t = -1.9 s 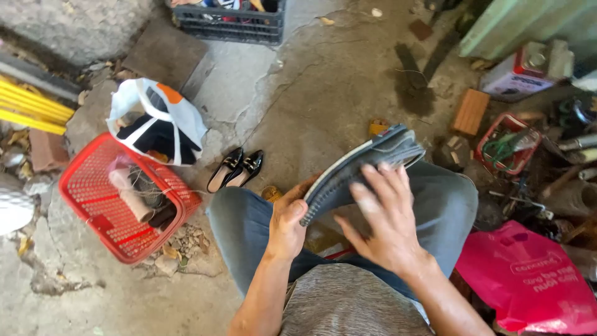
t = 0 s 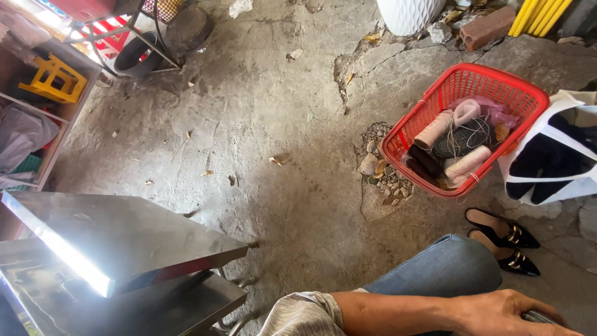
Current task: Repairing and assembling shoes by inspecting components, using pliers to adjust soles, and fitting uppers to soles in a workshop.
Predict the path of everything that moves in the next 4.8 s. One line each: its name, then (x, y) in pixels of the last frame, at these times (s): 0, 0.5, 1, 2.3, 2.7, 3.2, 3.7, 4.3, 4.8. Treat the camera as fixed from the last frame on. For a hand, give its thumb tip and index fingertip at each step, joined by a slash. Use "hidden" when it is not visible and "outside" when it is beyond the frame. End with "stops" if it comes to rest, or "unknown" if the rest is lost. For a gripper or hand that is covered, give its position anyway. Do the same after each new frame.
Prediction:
dark loafer with white sole stripe: (541, 320) outside outside outside outside outside outside outside outside

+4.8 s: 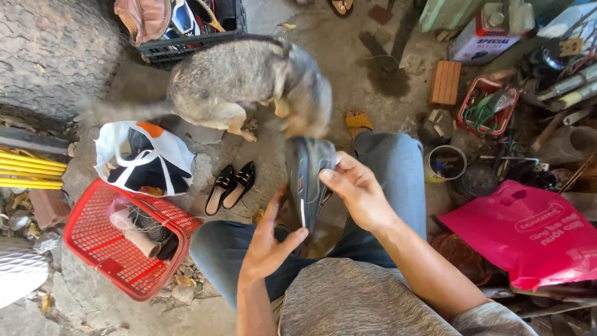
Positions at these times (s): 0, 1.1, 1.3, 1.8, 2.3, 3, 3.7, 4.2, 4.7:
dark loafer with white sole stripe: (310, 177) (312, 149) (327, 146) (334, 134) (332, 131) (267, 159) (263, 199) (281, 177) (269, 149)
brown leather loafer: hidden hidden hidden hidden hidden (400, 200) (383, 217) hidden hidden
left hand: (302, 225)/(283, 186) (328, 182)/(283, 157) (338, 186)/(292, 161) (338, 196)/(291, 167) (335, 190)/(294, 165) (268, 192)/(247, 177) (261, 210)/(240, 203) (260, 178)/(255, 199) (252, 158)/(255, 162)
right hand: (324, 175)/(319, 171) (362, 194)/(353, 176) (348, 186)/(342, 162) (338, 197)/(349, 154) (337, 196)/(347, 150) (392, 171)/(399, 154) (389, 246)/(388, 242) (424, 208)/(435, 205) (396, 117)/(392, 109)

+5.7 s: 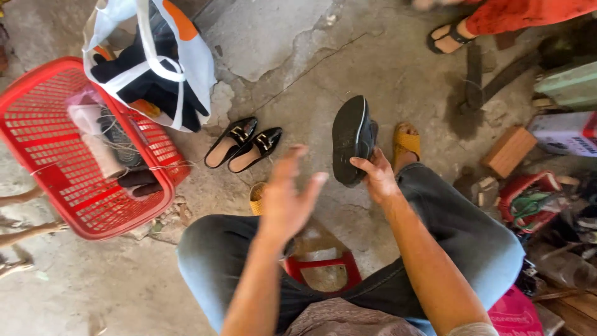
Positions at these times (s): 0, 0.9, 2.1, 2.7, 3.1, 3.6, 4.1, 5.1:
dark loafer with white sole stripe: (354, 140) (335, 128) stops
dark loafer with grey heel: hidden hidden hidden hidden (160, 156) (280, 251) outside outside
white and orange tote bag: (149, 61) (149, 61) (149, 60) (161, 79) (161, 95) stops
left hand: (327, 174)/(309, 147) (126, 104)/(133, 99) (171, 79)/(177, 79) (166, 84)/(164, 88) (179, 167)/(173, 152) (133, 327)/(217, 258) outside/(386, 281) outside/(390, 288)
right hand: (350, 156)/(360, 148) (443, 169)/(448, 152) (452, 174)/(457, 165) (445, 177)/(456, 166) (437, 178)/(458, 161) (423, 243)/(427, 192) outside/(590, 286) outside

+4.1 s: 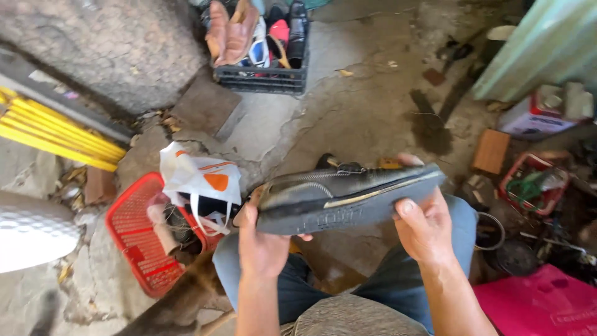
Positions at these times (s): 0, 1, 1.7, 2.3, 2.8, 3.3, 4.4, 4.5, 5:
dark loafer with grey heel: (345, 199) (350, 198) (339, 193) (380, 207) (421, 218) (435, 220) (388, 192) stops
left hand: (250, 203)/(283, 187) (269, 219)/(268, 173) (257, 193)/(262, 181) (305, 253)/(284, 211) (353, 283)/(340, 237) (373, 281)/(356, 226) (339, 245)/(331, 249) (341, 245)/(333, 249) (335, 230)/(331, 238)
right hand: (403, 202)/(402, 159) (439, 194)/(417, 150) (407, 207)/(419, 174) (492, 200)/(455, 148) (529, 185)/(467, 152) (553, 196)/(490, 157) (394, 200)/(390, 164) (395, 205)/(387, 169) (401, 205)/(402, 171)

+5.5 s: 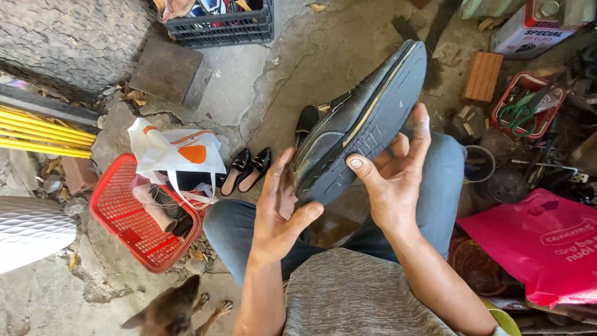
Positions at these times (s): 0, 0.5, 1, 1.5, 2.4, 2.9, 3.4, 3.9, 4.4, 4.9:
dark loafer with grey heel: (359, 126) (351, 123) (319, 175) (318, 189) (355, 179) (379, 180) (395, 196) (401, 192) (380, 201) (382, 187)
left hand: (327, 207)/(293, 149) (285, 197)/(282, 158) (304, 183)/(288, 156) (308, 199)/(283, 157) (335, 184)/(318, 137) (366, 182)/(357, 134) (390, 192)/(384, 153) (410, 209)/(387, 137) (373, 199)/(359, 134) (379, 199)/(356, 137)
right hand: (350, 159)/(422, 110) (357, 170)/(421, 121) (310, 216)/(319, 155) (324, 206)/(334, 153) (363, 206)/(381, 152) (373, 218)/(426, 167) (382, 222)/(419, 172) (401, 196)/(427, 166) (419, 190)/(428, 157) (409, 190)/(421, 155)

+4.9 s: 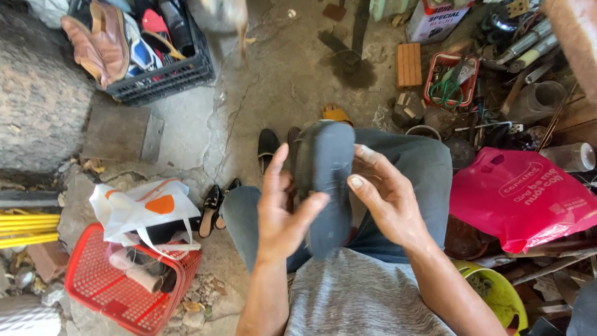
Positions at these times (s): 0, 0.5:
dark loafer with grey heel: (324, 185) (320, 202)
left hand: (323, 196)/(288, 147) (323, 197)/(322, 198)
right hand: (347, 181)/(349, 147) (323, 222)/(336, 181)

